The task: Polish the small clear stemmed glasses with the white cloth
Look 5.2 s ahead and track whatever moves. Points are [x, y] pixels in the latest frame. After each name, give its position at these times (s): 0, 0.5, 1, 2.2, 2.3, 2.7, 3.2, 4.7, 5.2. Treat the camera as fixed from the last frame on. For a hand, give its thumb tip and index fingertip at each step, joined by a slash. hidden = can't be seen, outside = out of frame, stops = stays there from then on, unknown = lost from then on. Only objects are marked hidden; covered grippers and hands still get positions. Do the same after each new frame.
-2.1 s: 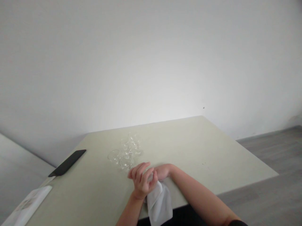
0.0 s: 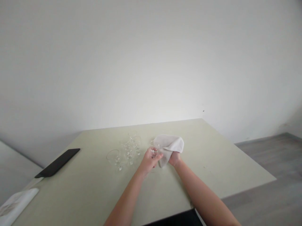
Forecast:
white cloth: [168, 147] hidden hidden [162, 162] [165, 166] [161, 162] [162, 161] [168, 164] [166, 162]
small clear stemmed glass: [155, 149] [160, 169] [156, 160] [158, 158] [158, 157] [158, 159] [159, 158] hidden hidden
left hand: [163, 156]/[159, 150] [168, 184]/[172, 168] [155, 158]/[154, 153] [160, 157]/[158, 152] [158, 155]/[159, 151] [160, 158]/[159, 153] [159, 157]/[158, 152] [158, 154]/[159, 148] [157, 153]/[158, 148]

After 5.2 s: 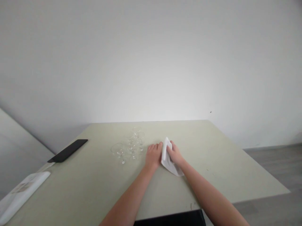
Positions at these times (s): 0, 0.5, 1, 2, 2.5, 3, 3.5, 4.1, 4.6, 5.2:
white cloth: [168, 159] [164, 156] [168, 156] [168, 159] [168, 160] [168, 160] [170, 148] [165, 155] [165, 164] [164, 158]
small clear stemmed glass: hidden [160, 155] [162, 154] [163, 156] [162, 156] [162, 156] [158, 145] [156, 146] [159, 149] [156, 147]
left hand: [160, 150]/[161, 145] [158, 154]/[157, 151] [157, 153]/[159, 149] [158, 156]/[160, 152] [158, 158]/[160, 153] [158, 157]/[160, 153] [161, 147]/[157, 142] [162, 146]/[158, 141] [158, 144]/[158, 139] [161, 145]/[159, 142]
right hand: [165, 147]/[165, 146] [164, 154]/[160, 149] [162, 153]/[160, 149] unknown

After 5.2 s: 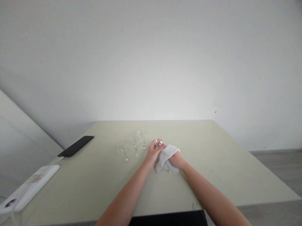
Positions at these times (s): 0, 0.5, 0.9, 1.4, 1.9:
white cloth: [166, 158] [166, 160] [166, 157] [168, 160] [170, 152]
left hand: [164, 145]/[162, 141] [162, 143]/[163, 142] [165, 144]/[164, 140] [160, 143]/[164, 139] [160, 142]/[158, 135]
right hand: [163, 153]/[161, 150] [164, 151]/[161, 148] [164, 152]/[161, 148] [165, 151]/[163, 152] [168, 147]/[167, 144]

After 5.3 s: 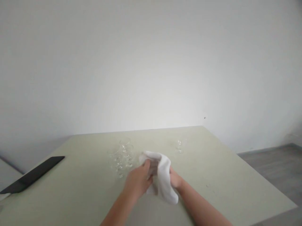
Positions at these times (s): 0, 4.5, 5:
small clear stemmed glass: [151, 168] [156, 170] [150, 157]
left hand: [150, 177]/[150, 167] [151, 170]/[154, 165] [155, 164]/[150, 156]

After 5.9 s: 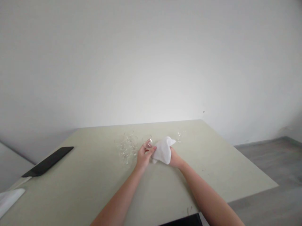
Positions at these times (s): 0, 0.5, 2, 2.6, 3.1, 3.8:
white cloth: [163, 151] [164, 156] [164, 151] [164, 151] [161, 158] [160, 160]
small clear stemmed glass: [150, 146] [156, 149] [150, 145] [151, 145] stops
left hand: [155, 148]/[151, 142] [159, 151]/[155, 145] [149, 145]/[146, 138] [152, 147]/[148, 138] stops
right hand: [158, 159]/[155, 154] [157, 158]/[154, 160] [159, 153]/[159, 153] [161, 149]/[161, 147] [156, 158]/[157, 158] [156, 164]/[157, 161]

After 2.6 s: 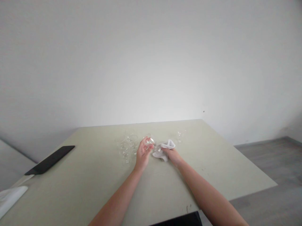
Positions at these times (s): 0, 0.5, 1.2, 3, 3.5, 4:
white cloth: [164, 150] [161, 157] [160, 159] hidden hidden [159, 172]
small clear stemmed glass: [151, 144] [151, 143] [153, 143] [180, 147] [180, 144] [181, 143]
left hand: [152, 146]/[148, 137] [153, 146]/[148, 138] [154, 146]/[147, 137] [178, 157]/[183, 152] [178, 156]/[182, 151] [177, 150]/[178, 149]
right hand: [160, 148]/[161, 147] [156, 157]/[157, 157] [156, 163]/[157, 160] unknown

